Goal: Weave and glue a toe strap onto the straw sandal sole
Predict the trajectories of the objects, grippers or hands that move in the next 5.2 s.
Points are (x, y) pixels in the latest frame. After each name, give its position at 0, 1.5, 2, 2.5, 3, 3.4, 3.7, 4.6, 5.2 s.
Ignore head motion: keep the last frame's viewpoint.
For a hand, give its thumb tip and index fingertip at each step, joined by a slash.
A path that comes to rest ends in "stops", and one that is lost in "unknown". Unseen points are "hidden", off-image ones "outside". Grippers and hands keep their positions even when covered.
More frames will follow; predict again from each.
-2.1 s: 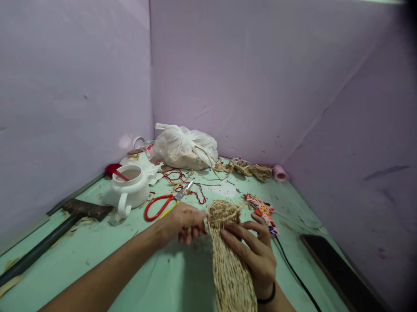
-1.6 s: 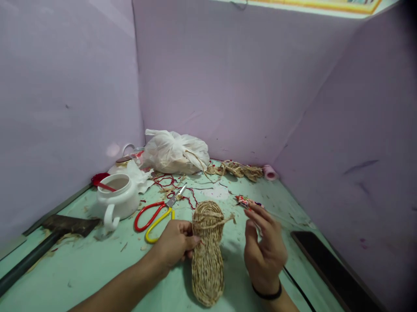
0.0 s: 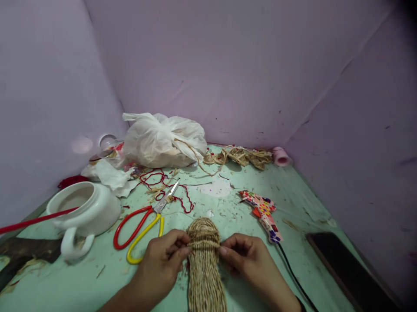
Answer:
woven straw sandal sole with straps: (205, 270) (199, 267) (199, 281) (196, 291) (195, 297) (194, 301) (195, 304) (192, 309) outside
left hand: (192, 247)/(191, 248) (192, 219)/(193, 217) (194, 241)/(201, 243) (192, 242)/(201, 245) (192, 253)/(202, 257) (195, 258)/(202, 267) (196, 261)/(201, 272) (170, 252)/(177, 261) (171, 272)/(175, 275)
right hand: (215, 248)/(222, 258) (210, 246)/(209, 243) (209, 253)/(205, 246) (207, 253)/(200, 246) (204, 262)/(200, 253) (204, 267)/(202, 268) (204, 268)/(203, 273) (227, 260)/(223, 257) (226, 291)/(221, 294)

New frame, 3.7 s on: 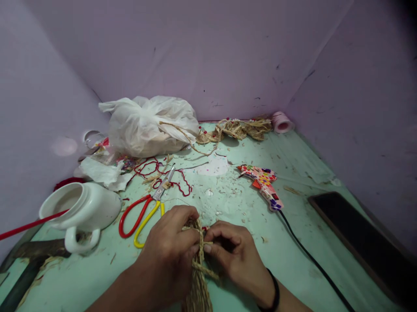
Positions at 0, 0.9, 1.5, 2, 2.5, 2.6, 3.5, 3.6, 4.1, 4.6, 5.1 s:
left hand: (193, 241)/(201, 249) (169, 236)/(177, 243) (175, 251)/(179, 253) (178, 252)/(178, 253) (179, 253)/(182, 256) (180, 249)/(184, 252) (182, 237)/(185, 233) (173, 230)/(178, 228) (176, 240)/(185, 237) (174, 243)/(180, 245) (177, 241)/(182, 238)
right hand: (204, 244)/(204, 249) (227, 233)/(224, 231) (229, 260)/(224, 262) (214, 256)/(217, 259) (211, 256)/(213, 254) (209, 257)/(212, 251) (208, 242)/(210, 237) (210, 241)/(210, 236) (217, 243)/(211, 241) (209, 251)/(219, 255) (194, 253)/(215, 238)

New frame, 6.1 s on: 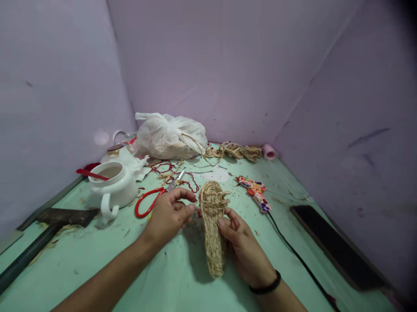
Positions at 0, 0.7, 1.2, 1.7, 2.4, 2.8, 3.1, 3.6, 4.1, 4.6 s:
woven straw sandal sole with straps: (214, 228) (210, 231) (211, 236) (213, 247) (215, 248) (214, 252) (214, 256) (220, 254) (219, 249) (217, 251)
left hand: (199, 208)/(195, 202) (196, 211)/(203, 211) (194, 215)/(194, 222) (193, 224)/(192, 231) (196, 226)/(203, 229) (198, 232)/(195, 244) (197, 236)/(192, 253) (201, 235)/(203, 245) (211, 229)/(208, 230) (200, 232)/(200, 233)
right hand: (216, 219)/(216, 210) (213, 222)/(214, 213) (211, 225)/(209, 216) (213, 230)/(209, 220) (212, 230)/(208, 225) (210, 235)/(205, 230) (212, 242)/(204, 227) (219, 240)/(214, 233) (217, 232)/(212, 223) (213, 238)/(207, 226)

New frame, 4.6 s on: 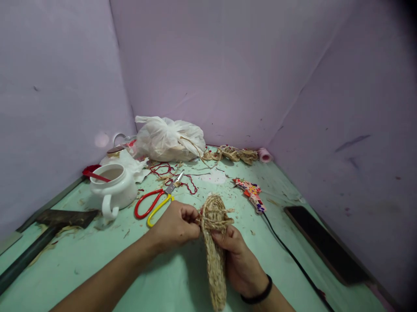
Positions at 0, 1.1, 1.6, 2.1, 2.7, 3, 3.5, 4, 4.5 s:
woven straw sandal sole with straps: (215, 249) (215, 245) (218, 239) (234, 247) (211, 214) (211, 214) (203, 202) (202, 200) (199, 198)
colorful patterned hot glue gun: (251, 192) (251, 192) (251, 192) (251, 192) (251, 192) (251, 192) (250, 187) (263, 187) (235, 211)
left hand: (199, 231)/(199, 232) (204, 222)/(206, 226) (198, 214)/(208, 217) (206, 211)/(204, 195) (201, 210)/(195, 207) (199, 208)/(195, 208) (189, 199)/(188, 198) (188, 199)/(188, 194) (186, 198)/(186, 195)
right hand: (211, 236)/(205, 225) (211, 230)/(207, 221) (213, 224)/(210, 217) (226, 233)/(213, 233) (229, 215)/(226, 211) (238, 201)/(233, 198) (248, 197)/(256, 199) (255, 204)/(254, 198) (231, 224)/(226, 207)

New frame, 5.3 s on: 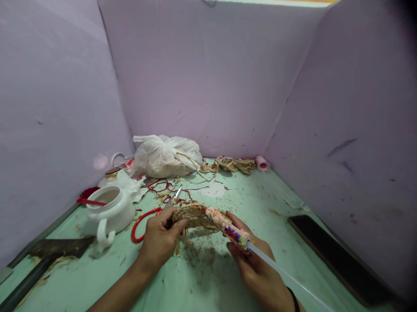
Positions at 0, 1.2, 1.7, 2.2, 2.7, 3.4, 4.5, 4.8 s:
woven straw sandal sole with straps: (197, 218) (198, 214) (200, 209) (201, 209) (201, 211) (200, 208) (204, 200) (217, 190)
colorful patterned hot glue gun: (230, 229) (257, 207) (237, 228) (234, 229) (232, 232) (266, 204) (236, 192) (236, 192)
left hand: (185, 219)/(186, 217) (182, 218)/(184, 214) (181, 214)/(179, 209) (182, 216)/(181, 210) (182, 218)/(182, 213) (176, 215)/(176, 210) (170, 210)/(159, 194) (151, 233)/(158, 220)
right hand: (230, 243)/(226, 214) (246, 219)/(245, 221) (232, 243)/(223, 225) (233, 244)/(224, 223) (232, 245)/(224, 227) (250, 218)/(246, 215) (222, 201)/(222, 199) (230, 197)/(232, 196)

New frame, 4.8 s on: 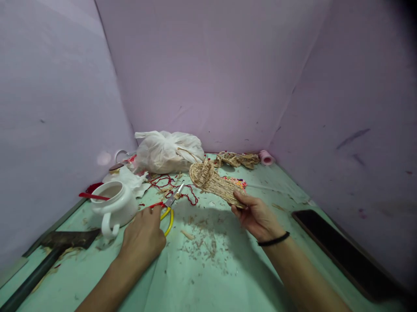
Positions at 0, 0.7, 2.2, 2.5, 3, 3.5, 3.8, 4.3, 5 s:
woven straw sandal sole with straps: (218, 185) (222, 194) (207, 211) (206, 213) (206, 215) (206, 216) (210, 214) (219, 237) (213, 224)
scissors with red and yellow handles: (166, 209) (204, 251) (201, 260) stops
left hand: (153, 227)/(160, 214) (200, 273)/(205, 270) (195, 217)/(196, 216) (196, 218)/(195, 218) (194, 221)/(194, 222) (196, 220)/(196, 221) (199, 216)/(199, 214) (192, 218)/(197, 205) (197, 220)/(197, 216)
right hand: (232, 192)/(233, 191) (239, 198)/(239, 194) (216, 217)/(212, 213) (217, 217)/(213, 214) (215, 220)/(211, 216) (214, 220)/(211, 217) (215, 220)/(214, 216) (211, 228)/(205, 237) (225, 228)/(218, 226)

